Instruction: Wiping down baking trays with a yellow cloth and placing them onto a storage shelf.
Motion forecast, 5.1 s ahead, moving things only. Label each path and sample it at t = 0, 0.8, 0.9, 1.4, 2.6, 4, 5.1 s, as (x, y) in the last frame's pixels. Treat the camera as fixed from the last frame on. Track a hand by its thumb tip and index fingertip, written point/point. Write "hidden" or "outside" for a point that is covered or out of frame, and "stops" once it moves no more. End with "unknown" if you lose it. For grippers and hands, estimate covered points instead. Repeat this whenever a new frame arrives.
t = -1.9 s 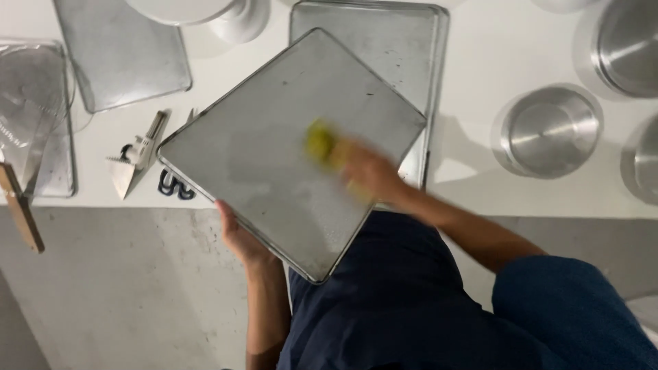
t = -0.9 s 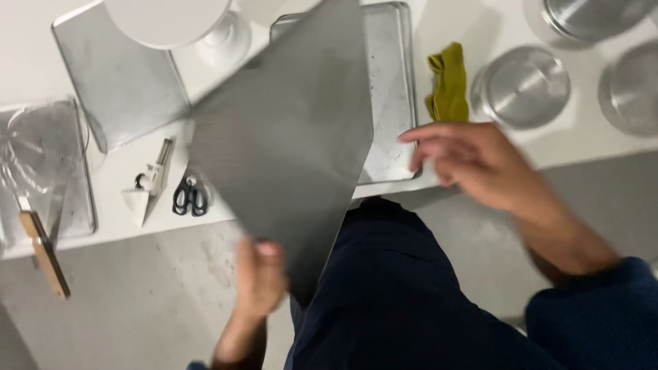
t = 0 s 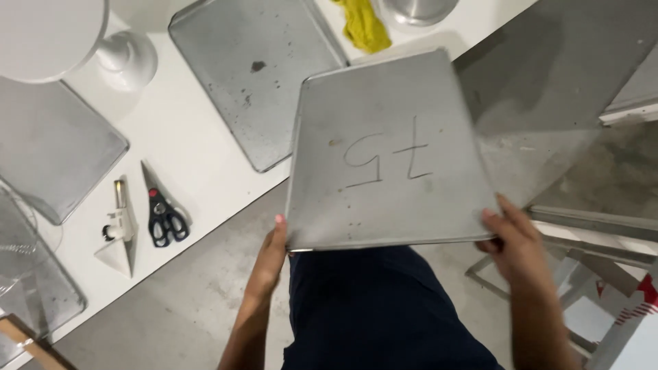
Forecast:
metal baking tray marked 75: (386, 156) outside (608, 167) outside outside outside outside
left hand: (280, 215)/(291, 212) (502, 149)/(488, 165) (484, 158)/(472, 174) (563, 107)/(541, 130) outside outside outside
right hand: (492, 214)/(494, 200) (608, 252)/(592, 253) (571, 256)/(561, 260) outside/(656, 241) outside outside outside

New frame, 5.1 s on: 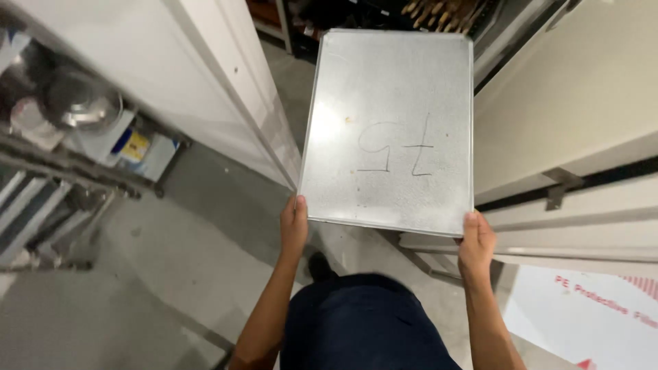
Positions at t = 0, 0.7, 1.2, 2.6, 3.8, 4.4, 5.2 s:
metal baking tray marked 75: (391, 128) outside outside outside outside hidden hidden
left hand: (300, 197)/(308, 195) (326, 25)/(320, 20) outside outside outside outside (327, 263)/(325, 259)
right hand: (470, 214)/(457, 216) (473, 67)/(464, 70) outside outside outside outside (261, 251)/(259, 264)

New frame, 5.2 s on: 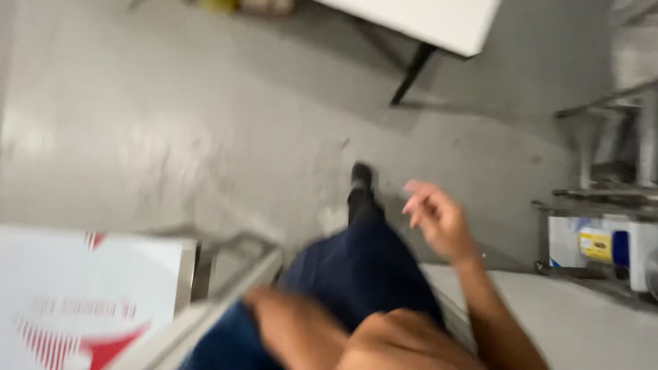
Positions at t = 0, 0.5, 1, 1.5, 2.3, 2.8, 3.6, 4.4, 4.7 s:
left hand: (341, 211)/(344, 214) outside outside (170, 94)/(177, 118) (107, 72)/(116, 87) (56, 9)/(69, 17) outside outside outside
right hand: (415, 199)/(410, 185) (386, 59)/(378, 54) outside outside outside outside outside outside outside

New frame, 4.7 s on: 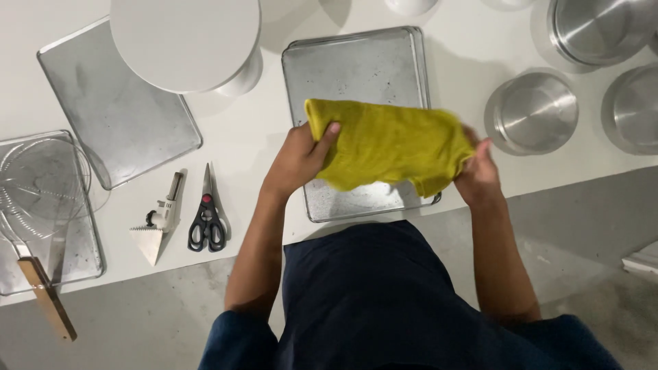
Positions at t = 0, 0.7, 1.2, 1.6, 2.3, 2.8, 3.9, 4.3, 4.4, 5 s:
yellow cloth: (389, 144) (396, 150) (408, 148) (429, 83) (388, 149) (391, 148) (378, 153) (376, 159) (377, 156) (382, 194)
metal baking tray with dark stain: (358, 108) (358, 108) (358, 108) (358, 108) (358, 108) (358, 108) (358, 108) (363, 124) (363, 122) (376, 149)
left hand: (338, 123)/(336, 138) (337, 127)/(371, 141) (365, 136)/(385, 147) (366, 110)/(304, 47) (341, 118)/(345, 118) (333, 120)/(359, 120) (319, 213)/(310, 217) (323, 214)/(324, 207) (325, 213)/(326, 207) (304, 206)/(322, 195)
right hand: (497, 137)/(455, 123) (411, 148)/(402, 125) (438, 140)/(431, 115) (470, 109)/(485, 72) (466, 124)/(466, 125) (472, 116)/(409, 128) (371, 174)/(369, 141) (367, 188)/(365, 148) (370, 185)/(367, 147) (380, 236)/(362, 189)

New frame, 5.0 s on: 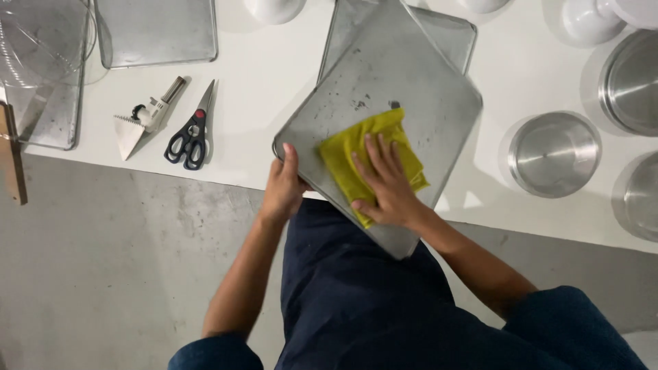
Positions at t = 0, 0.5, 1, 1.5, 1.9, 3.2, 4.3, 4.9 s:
yellow cloth: (370, 162) (346, 154) (370, 118) (426, 91) (335, 98) (294, 89) (363, 99) (396, 108)
metal baking tray with dark stain: (382, 123) (380, 129) (359, 150) (354, 136) (355, 138) (362, 142) (345, 126) (346, 126)
left hand: (288, 142)/(311, 144) (295, 141)/(310, 126) (271, 108)/(302, 108) (248, 99)/(282, 95) (248, 99)/(278, 96) (248, 107)/(268, 101) (242, 105)/(266, 99) (236, 113)/(279, 105)
right hand: (351, 202)/(353, 151) (318, 178)/(335, 132) (344, 126)/(356, 85) (405, 83)/(419, 64) (318, 104)/(317, 73) (276, 95)/(275, 67) (352, 102)/(350, 102) (386, 107)/(396, 91)

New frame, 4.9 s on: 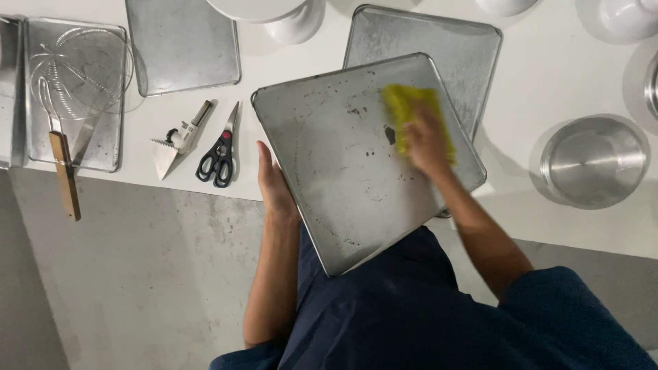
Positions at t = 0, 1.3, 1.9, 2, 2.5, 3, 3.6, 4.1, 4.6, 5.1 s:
yellow cloth: (416, 123) (486, 141) (435, 176) (419, 183) (360, 200) (345, 163) (334, 97) (347, 84) (455, 103) (478, 134)
metal baking tray with dark stain: (365, 156) (371, 118) (374, 119) (376, 115) (381, 118) (393, 146) (392, 148) (398, 162) (394, 166) (388, 159)
left hand: (260, 146)/(300, 132) (303, 168)/(314, 150) (301, 159)/(319, 143) (303, 158)/(321, 145) (284, 155)/(327, 139) (328, 179)/(317, 155) (333, 195)/(312, 158) (332, 204)/(312, 165) (329, 210)/(309, 172) (331, 210)/(314, 165)
right hand: (406, 124)/(416, 106) (484, 149)/(495, 131) (428, 186)/(435, 179) (409, 197)/(416, 188) (332, 227)/(335, 215) (309, 175)/(307, 157) (294, 86)/(302, 71) (306, 83)/(306, 67) (436, 85)/(434, 75) (472, 112)/(479, 103)

